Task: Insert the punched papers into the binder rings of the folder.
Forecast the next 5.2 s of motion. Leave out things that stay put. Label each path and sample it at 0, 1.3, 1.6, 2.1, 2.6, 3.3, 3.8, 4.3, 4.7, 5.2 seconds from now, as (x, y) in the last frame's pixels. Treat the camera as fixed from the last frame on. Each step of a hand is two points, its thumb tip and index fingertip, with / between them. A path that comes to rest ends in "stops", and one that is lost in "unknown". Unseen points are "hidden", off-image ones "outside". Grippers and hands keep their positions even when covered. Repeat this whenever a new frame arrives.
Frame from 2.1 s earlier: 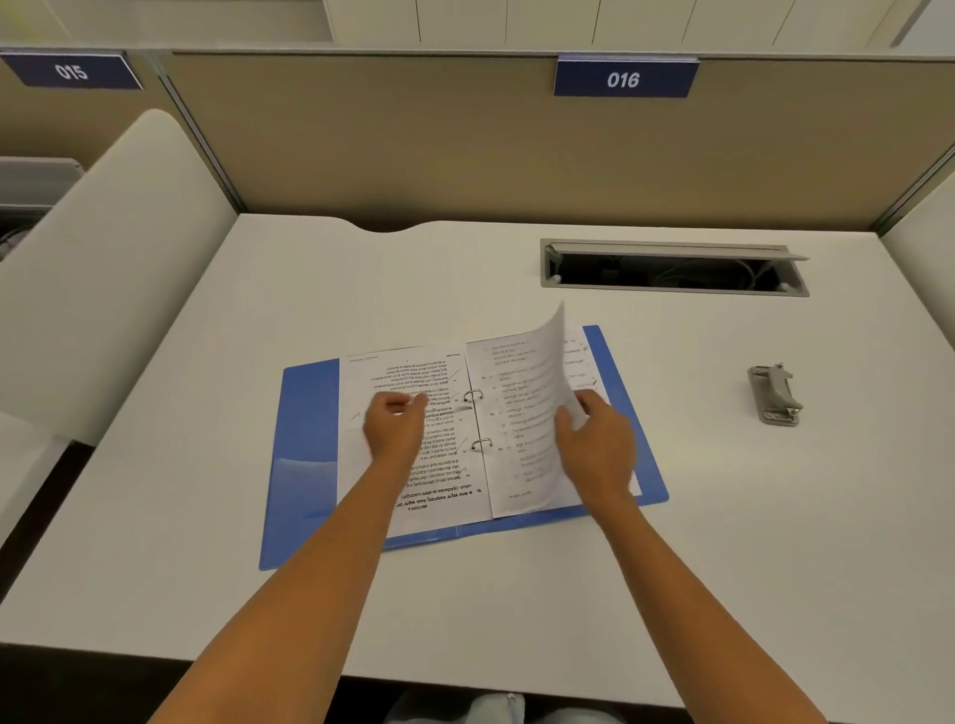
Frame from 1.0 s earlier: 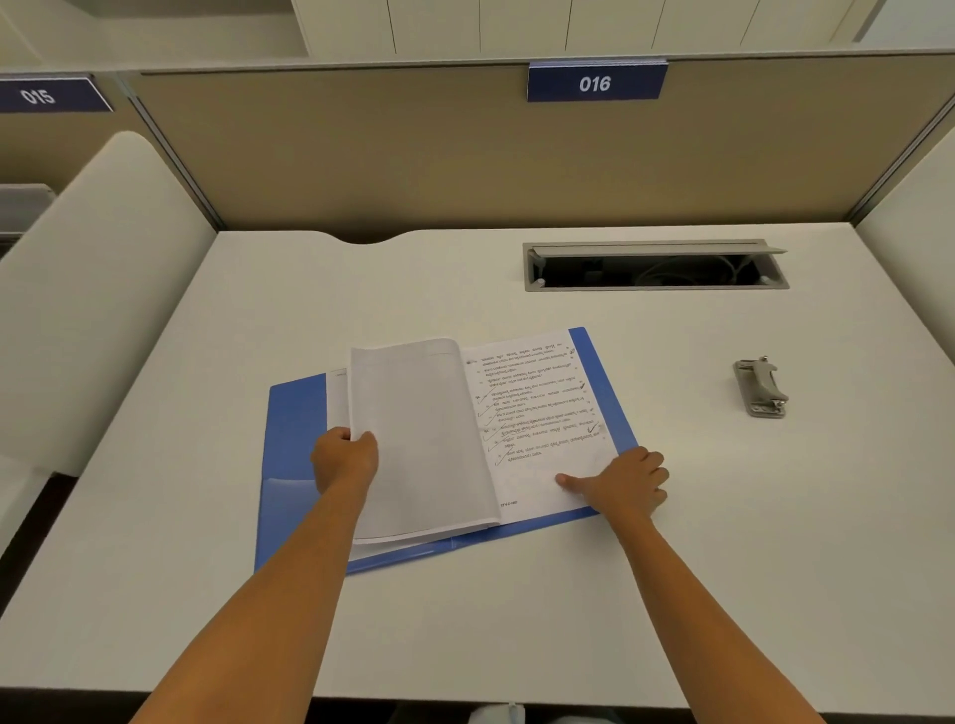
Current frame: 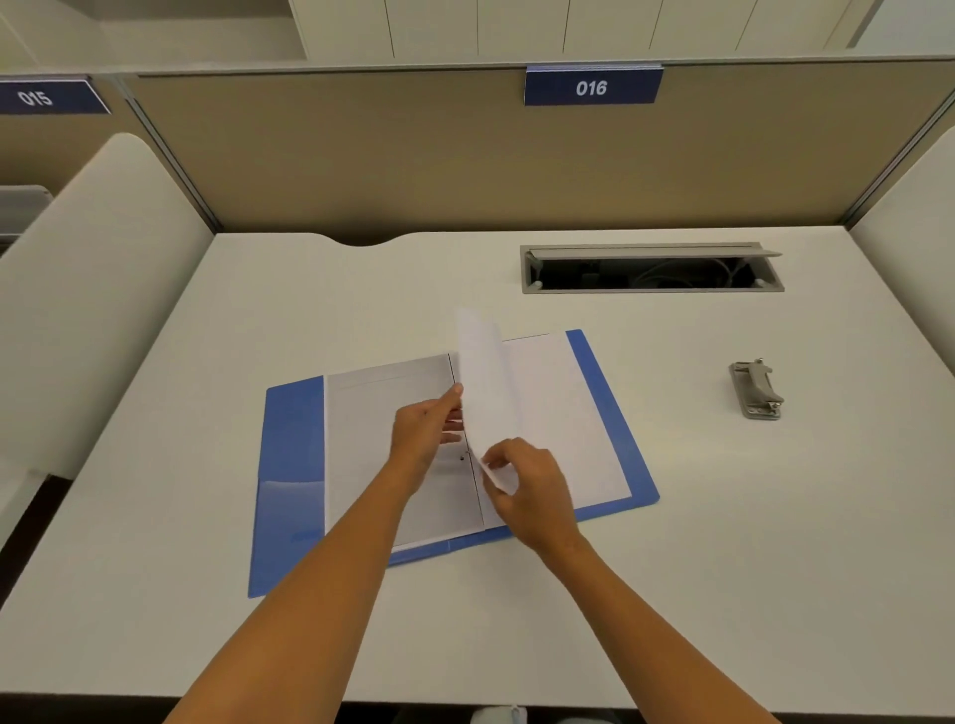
stack of punched printed papers: (472, 430) (486, 428) (494, 424) (477, 434) (465, 441) (474, 436) (467, 437) (466, 441) (467, 442) (418, 436)
left hand: (460, 392)/(465, 408) (493, 406)/(500, 408) (478, 415)/(479, 415) (400, 425)/(402, 425) (319, 475)/(324, 475) (426, 378)/(436, 398) (409, 416)/(404, 416) (344, 455)/(340, 457) (354, 466)/(321, 456) (340, 433)/(326, 462)
right hand: (473, 479)/(485, 460) (503, 435)/(516, 406) (557, 422)/(564, 419) (590, 450)/(609, 440) (589, 456)/(610, 448) (493, 431)/(492, 403) (529, 434)/(548, 414) (558, 472)/(626, 445) (560, 470)/(612, 445) (414, 458)/(418, 428)

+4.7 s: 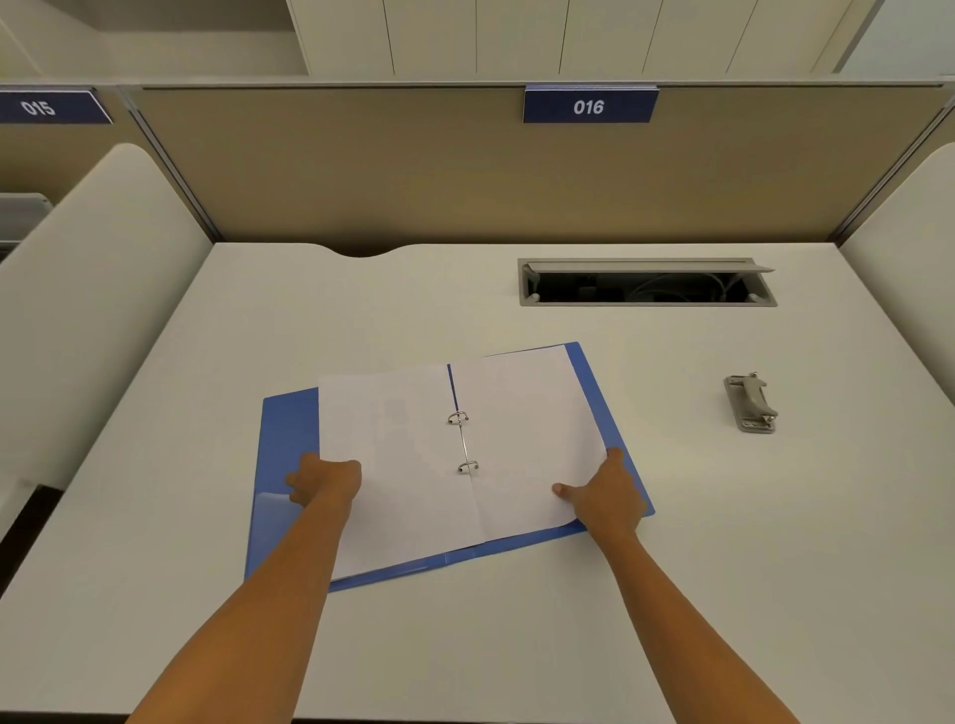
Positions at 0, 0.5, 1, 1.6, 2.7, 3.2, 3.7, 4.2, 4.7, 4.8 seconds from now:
stack of punched printed papers: (464, 454) (415, 448) (397, 464) (407, 467) (528, 444) (528, 439) stops
left hand: (351, 478)/(317, 467) (337, 445)/(322, 473) (374, 450)/(316, 480) (393, 488)/(330, 491) (443, 426)/(447, 426) (461, 458)/(451, 456) (460, 455)/(442, 458) (468, 454)/(446, 456) stops
right hand: (557, 483)/(609, 457) (412, 471)/(416, 440) (350, 545)/(347, 503) (484, 469)/(515, 452) (576, 416)/(554, 433) (592, 455)/(608, 436) (550, 461)/(608, 442) (555, 457)/(605, 429) (558, 453)/(606, 433) (551, 458)/(610, 429)

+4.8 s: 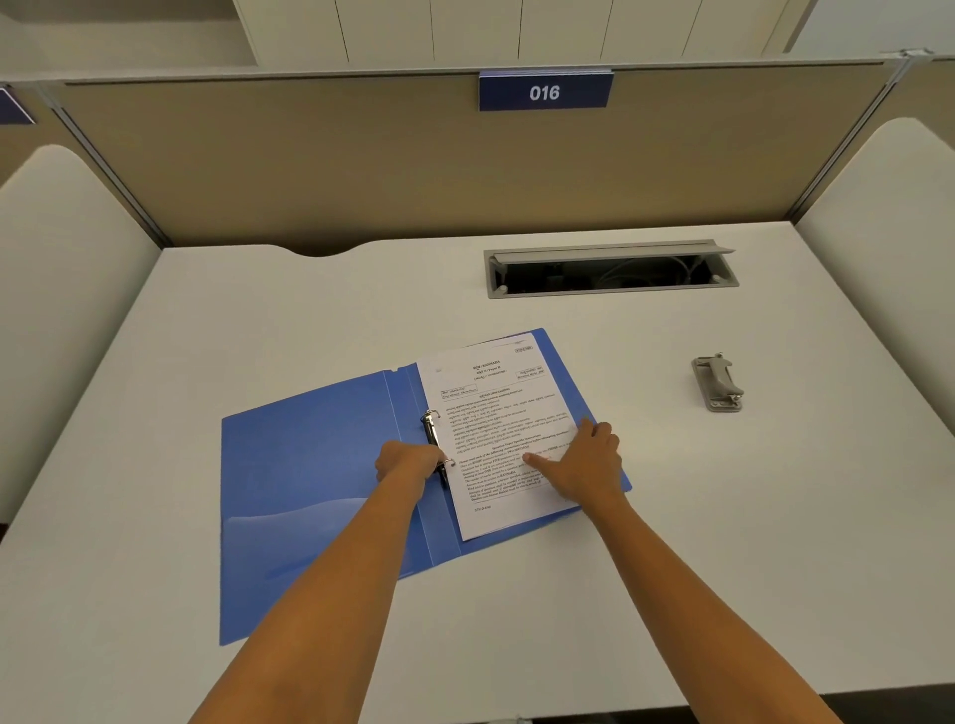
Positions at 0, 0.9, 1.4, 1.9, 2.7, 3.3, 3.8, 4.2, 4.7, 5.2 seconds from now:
black paper clamp bar: (436, 452) (436, 452) (433, 449) (450, 447) (448, 445) (445, 438) (446, 437) (447, 436) (448, 438) (440, 440)
left hand: (446, 458)/(420, 462) (442, 457)/(428, 459) (438, 454)/(425, 457) (461, 432)/(444, 445) (440, 440)/(434, 445) (442, 436)/(427, 443) (445, 435)/(426, 444) (448, 439)/(426, 446) (446, 439)/(424, 443) (412, 422)/(394, 437)
right hand: (525, 452)/(583, 418) (457, 504)/(499, 443) (531, 456)/(585, 431) (536, 453)/(584, 434) (485, 445)/(508, 409) (445, 468)/(443, 413) (450, 468)/(444, 416) (450, 468)/(443, 417) (451, 469)/(444, 420) (477, 413)/(491, 384)

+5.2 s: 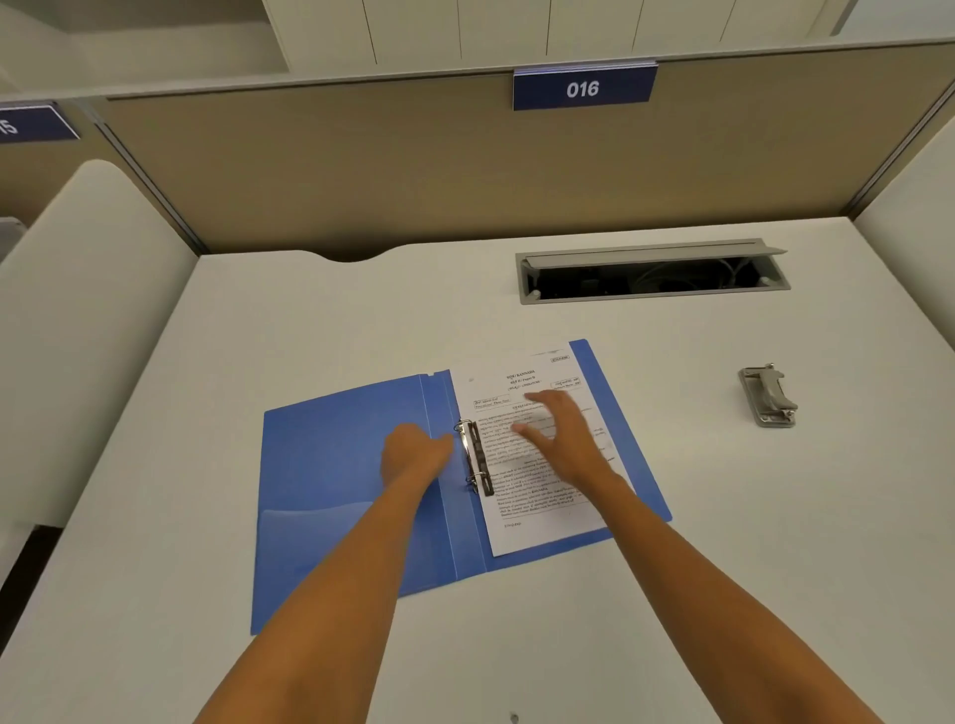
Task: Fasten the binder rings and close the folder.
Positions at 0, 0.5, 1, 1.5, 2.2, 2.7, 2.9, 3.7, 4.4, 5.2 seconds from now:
blue ring binder: (455, 478) (455, 478) (460, 473) (449, 466) (500, 435) (538, 411) (546, 412) (552, 431) (471, 430) (315, 424)
left hand: (445, 436)/(427, 452) (344, 483)/(294, 487) (297, 491)/(250, 525) (313, 468)/(247, 480) (422, 305)/(365, 312) (498, 383)/(503, 396) (512, 433)/(494, 406) (535, 473)/(514, 427) (480, 470)/(425, 419) (342, 458)/(269, 415)
right hand: (513, 429)/(527, 398) (584, 438)/(627, 430) (587, 442)/(642, 438) (579, 445)/(638, 440) (565, 382)/(599, 379) (559, 342)/(556, 331) (589, 386)/(605, 349) (583, 449)/(608, 407) (501, 474)/(520, 422) (354, 484)/(369, 424)

